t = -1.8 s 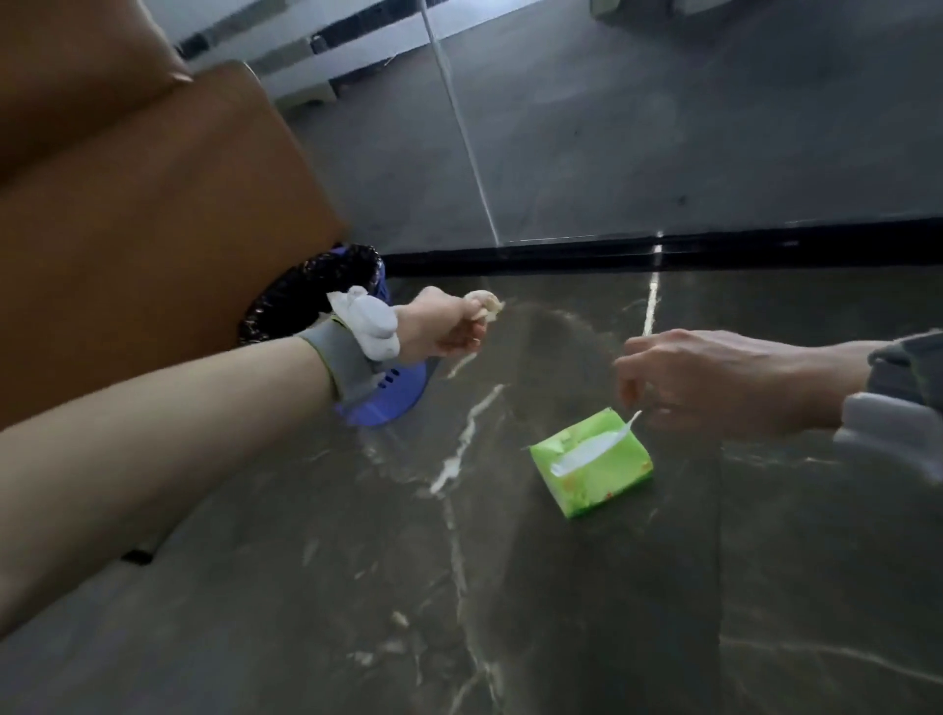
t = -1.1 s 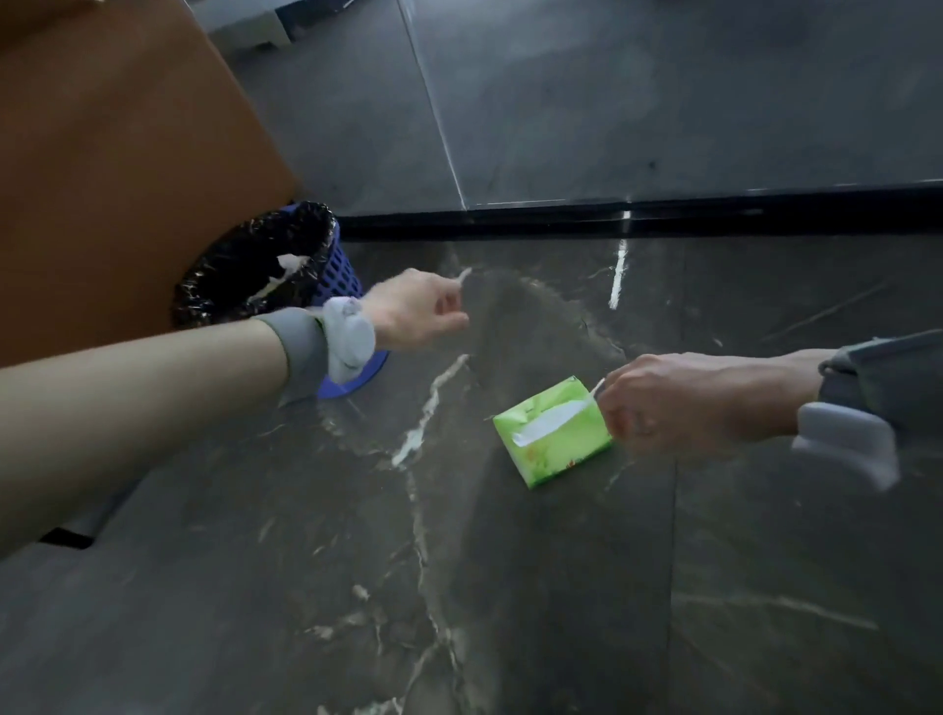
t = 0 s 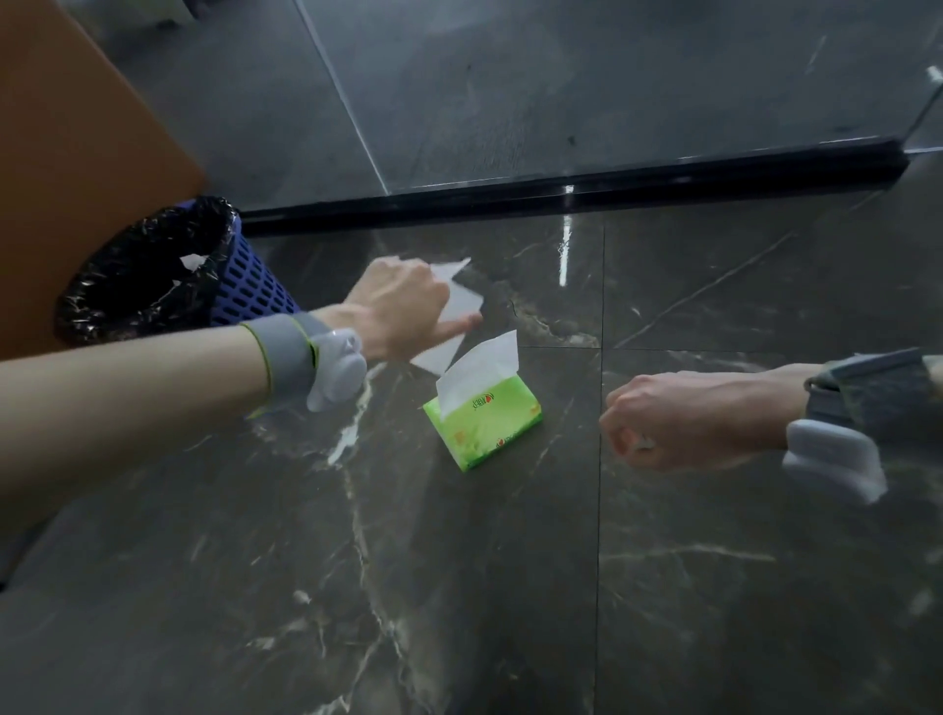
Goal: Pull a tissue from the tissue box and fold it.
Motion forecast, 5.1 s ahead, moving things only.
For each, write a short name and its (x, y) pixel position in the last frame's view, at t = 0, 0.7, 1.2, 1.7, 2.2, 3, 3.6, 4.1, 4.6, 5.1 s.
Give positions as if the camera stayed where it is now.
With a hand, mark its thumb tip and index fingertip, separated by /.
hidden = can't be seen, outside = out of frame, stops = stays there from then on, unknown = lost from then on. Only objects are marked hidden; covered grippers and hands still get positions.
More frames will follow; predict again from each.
white paper tissue: (449, 317) (496, 278) (614, 344) (592, 348) (583, 338) (577, 307) (568, 313) (571, 305) (566, 308) (565, 341)
left hand: (484, 316)/(423, 319) (488, 216)/(468, 237) (571, 276)/(552, 292) (526, 294)/(523, 294) (530, 278)/(530, 278) (523, 242)/(540, 241) (528, 252)/(541, 242) (531, 262)/(546, 248) (538, 282)/(551, 269) (545, 303)/(552, 296)
right hand: (633, 450)/(637, 460) (655, 440)/(650, 444) (619, 358)/(611, 318) (627, 336)/(627, 340) (634, 366)/(634, 305) (617, 362)/(607, 348) (610, 344)/(618, 277) (610, 334)/(618, 262) (614, 291)/(631, 290) (609, 312)/(633, 324)

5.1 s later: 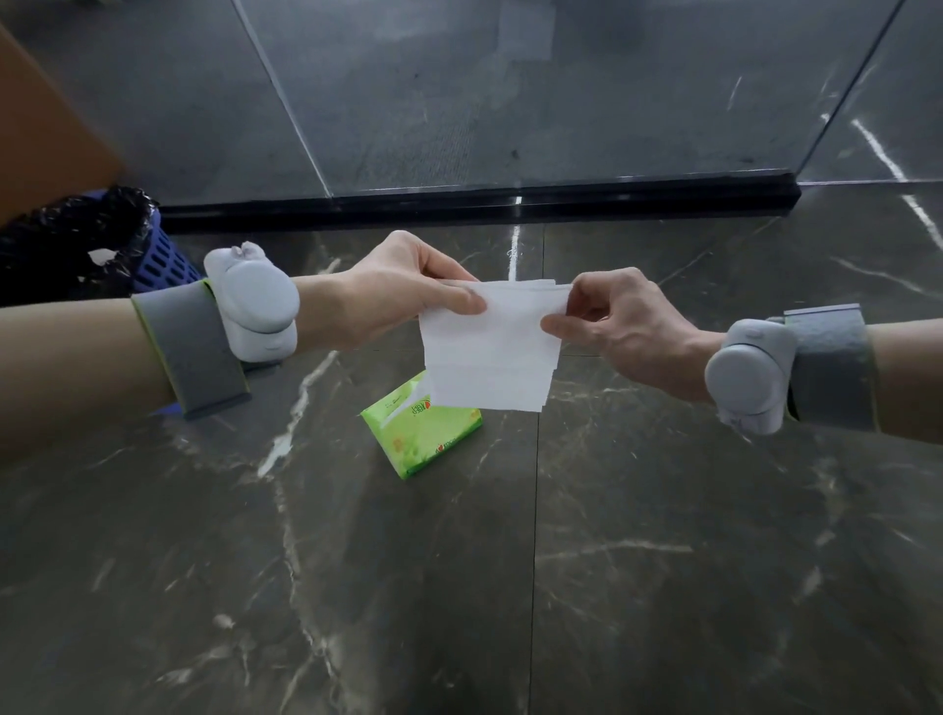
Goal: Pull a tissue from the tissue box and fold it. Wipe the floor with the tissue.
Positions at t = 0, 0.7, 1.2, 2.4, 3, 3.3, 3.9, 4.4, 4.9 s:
white paper tissue: (492, 343) (493, 344) (495, 336) (605, 305) (835, 336) outside outside (882, 433) (821, 558)
left hand: (478, 307)/(485, 301) (484, 300)/(484, 293) (476, 283)/(467, 263) (590, 303)/(599, 286) (745, 368)/(726, 382) (737, 396)/(728, 409) (643, 435)/(640, 414) (636, 449)/(629, 421) (645, 455)/(628, 423)
right hand: (539, 318)/(562, 329) (540, 337)/(564, 304) (536, 386)/(529, 357) (650, 304)/(640, 304) (853, 313)/(844, 304) outside outside (893, 472)/(833, 410) (839, 617)/(763, 526)

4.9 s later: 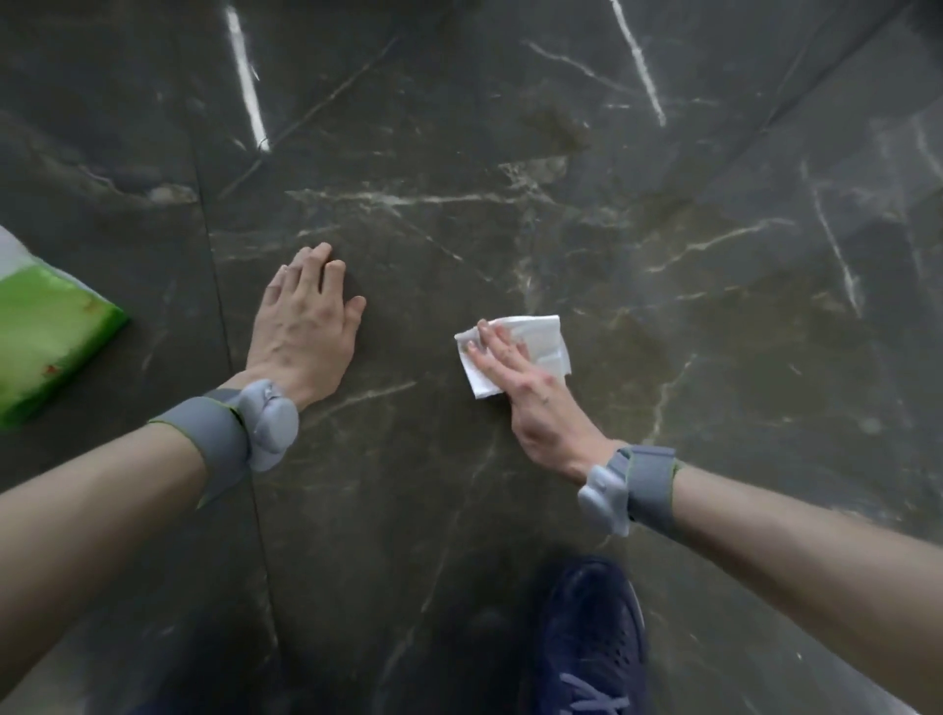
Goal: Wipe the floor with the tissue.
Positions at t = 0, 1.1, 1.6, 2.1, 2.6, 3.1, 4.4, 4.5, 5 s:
white paper tissue: (519, 351) (669, 347) (548, 380) (655, 440) (624, 440) (618, 415) (590, 399) (524, 414) (416, 439)
left hand: (354, 300)/(332, 268) (366, 316)/(330, 266) (368, 317)/(333, 267) (365, 316)/(332, 264) (366, 318)/(331, 265) (363, 318)/(331, 263) (365, 318)/(332, 265) (366, 318)/(335, 264) (353, 298)/(336, 271)
right hand: (534, 395)/(474, 338) (677, 387)/(641, 327) (562, 420)/(508, 369) (710, 484)/(616, 435) (655, 426)/(610, 412) (635, 416)/(620, 408) (653, 459)/(602, 388) (588, 456)/(529, 408) (470, 424)/(414, 411)

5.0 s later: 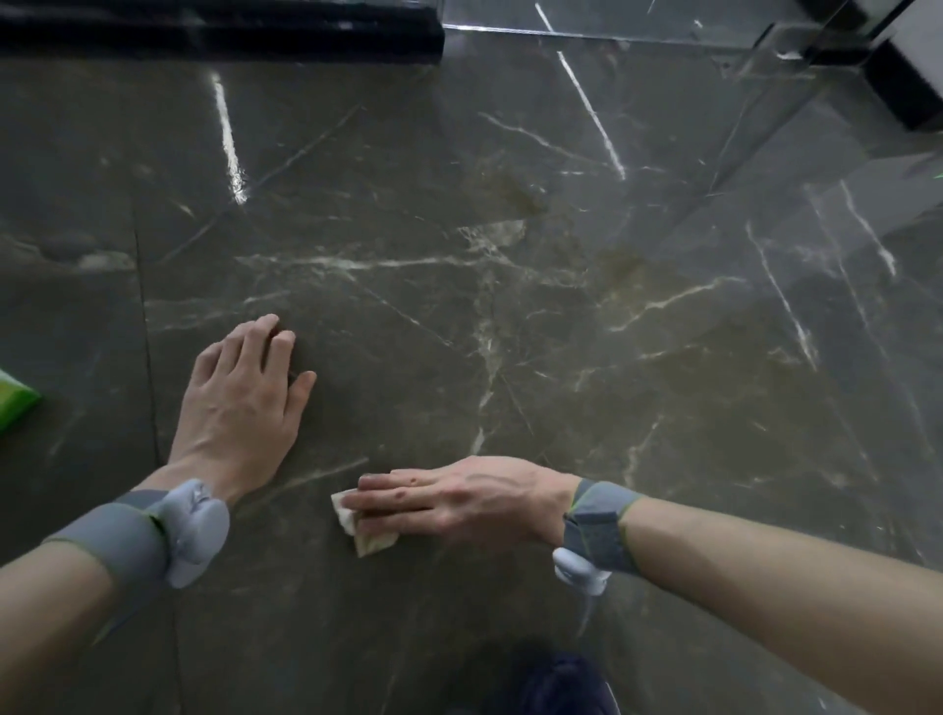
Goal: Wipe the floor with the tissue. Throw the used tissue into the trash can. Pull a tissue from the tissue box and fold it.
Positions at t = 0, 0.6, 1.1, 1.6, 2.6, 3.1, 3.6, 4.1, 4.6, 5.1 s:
white paper tissue: (364, 523) (410, 213) (464, 168) (380, 323) outside hidden hidden hidden hidden hidden
white paper tissue: hidden outside outside outside outside outside outside outside outside (19, 358)
left hand: (298, 366)/(280, 338) (294, 353)/(277, 334) (293, 353)/(279, 335) (332, 354)/(304, 333) outside unknown
right hand: (425, 502)/(361, 492) (457, 232)/(411, 200) (502, 193)/(470, 155) (414, 331)/(370, 325) outside outside outside outside/(24, 339) (23, 314)/(75, 339) (70, 313)/(108, 341)

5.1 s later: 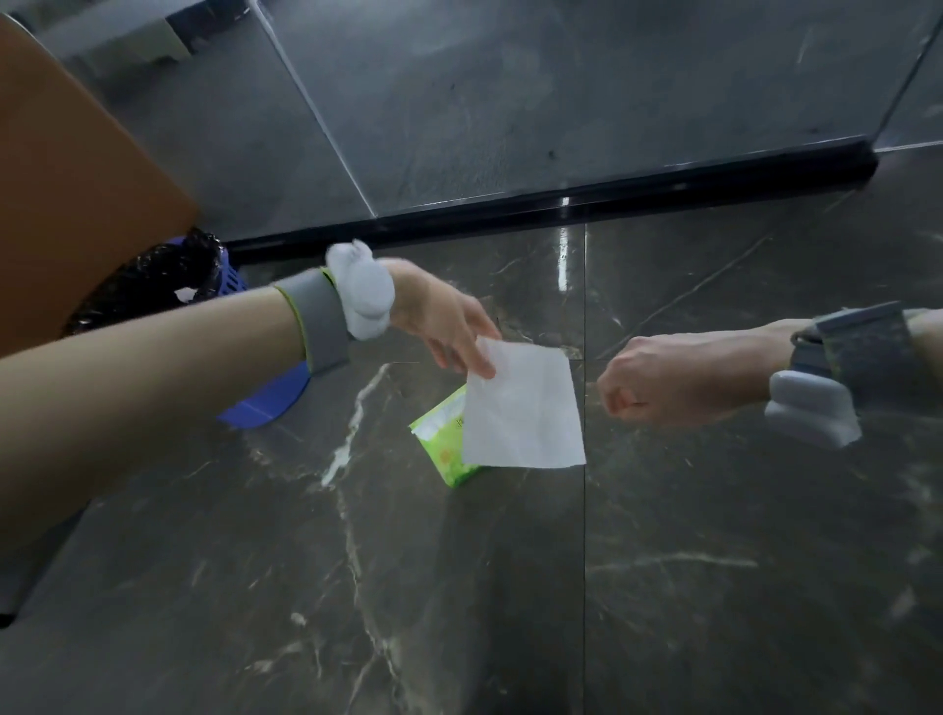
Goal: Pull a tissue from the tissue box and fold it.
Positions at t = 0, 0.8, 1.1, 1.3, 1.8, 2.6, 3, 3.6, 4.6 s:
white paper tissue: (523, 407) (465, 365) (469, 347) (500, 356) (581, 363) (587, 282) (570, 292) (577, 300) (582, 309)
left hand: (492, 373)/(503, 364) (463, 328)/(446, 322) (489, 310)/(462, 297) (524, 324)/(505, 307) (577, 297)/(536, 280) (582, 235)/(556, 230) (594, 239)/(573, 238) (600, 239)/(574, 238) (591, 213)/(569, 226)
right hand: (627, 402)/(636, 421) (654, 415)/(665, 432) (633, 411)/(605, 367) (604, 383)/(595, 284) (635, 349)/(672, 354) (643, 290)/(664, 277) (632, 324)/(643, 317) (634, 325)/(650, 319) (636, 311)/(646, 311)

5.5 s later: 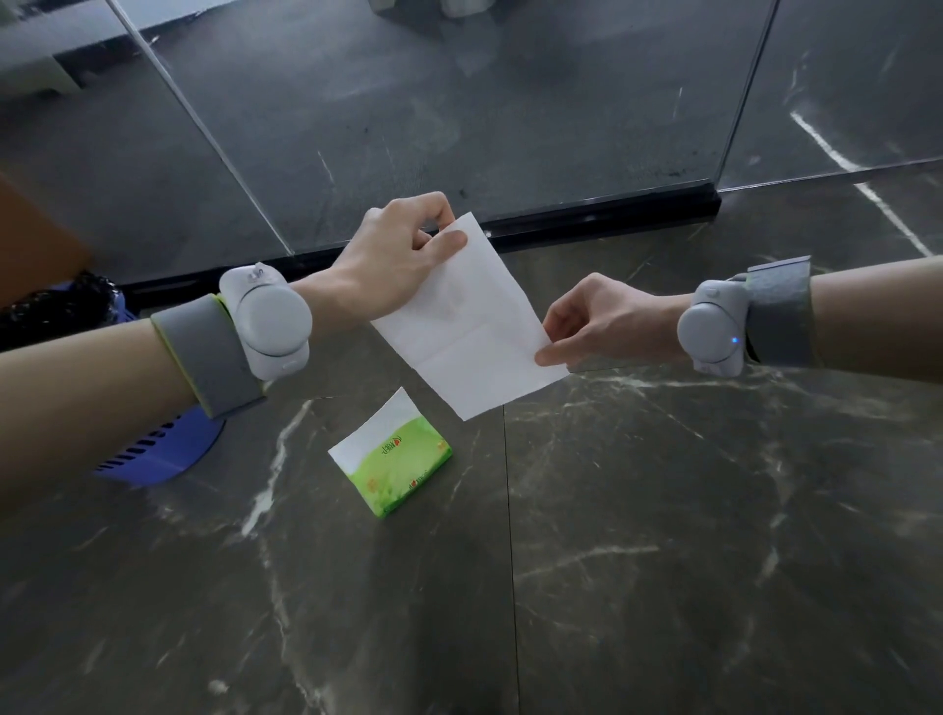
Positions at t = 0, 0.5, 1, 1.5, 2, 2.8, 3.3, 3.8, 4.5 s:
white paper tissue: (469, 320) (471, 329) (478, 357) (479, 361) (470, 332) (524, 389) (545, 390) (566, 375) (782, 317)
left hand: (459, 227)/(445, 248) (448, 235)/(445, 245) (432, 287)/(453, 284) (437, 281)/(451, 283) (473, 283)/(465, 300) (514, 365)/(509, 340) (522, 377)/(526, 378) (547, 355)/(569, 353) (734, 297)/(716, 306)
right hand: (534, 356)/(545, 357) (536, 345)/(549, 345) (544, 352)/(553, 347) (543, 352)/(554, 346) (520, 377)/(511, 331) (503, 351)/(510, 350) (526, 347)/(537, 339) (586, 342)/(601, 338) (809, 294)/(803, 300)

